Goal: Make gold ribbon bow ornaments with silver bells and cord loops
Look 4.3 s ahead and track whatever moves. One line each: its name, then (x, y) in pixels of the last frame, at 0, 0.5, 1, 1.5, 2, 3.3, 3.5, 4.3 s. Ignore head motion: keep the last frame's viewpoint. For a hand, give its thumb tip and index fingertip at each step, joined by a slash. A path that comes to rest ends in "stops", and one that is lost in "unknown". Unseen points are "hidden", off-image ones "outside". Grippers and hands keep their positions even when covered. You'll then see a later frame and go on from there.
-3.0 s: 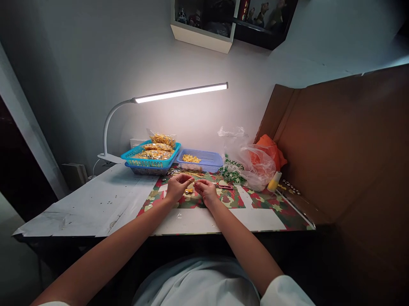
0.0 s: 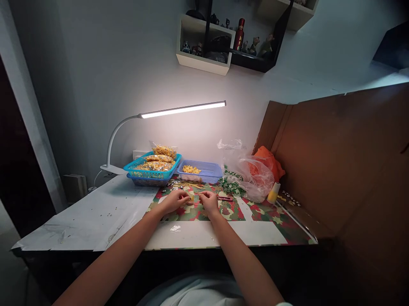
gold cord loop: (195, 194) (193, 194) (195, 191) (197, 187) (199, 191) (201, 195) stops
gold ribbon bow: (190, 201) (186, 201) (189, 197) (190, 194) (192, 198) (196, 203) (197, 203) (198, 206)
right hand: (198, 189)/(198, 188) (196, 191)/(194, 191) (205, 185)/(201, 185) (205, 185)/(207, 189) (211, 181)/(208, 185) (209, 185)/(214, 192) (210, 184)/(216, 192) (211, 182)/(207, 181)

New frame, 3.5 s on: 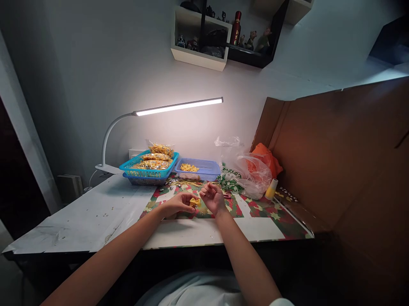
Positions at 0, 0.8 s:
right hand: (208, 181)/(213, 190) (208, 180)/(204, 179)

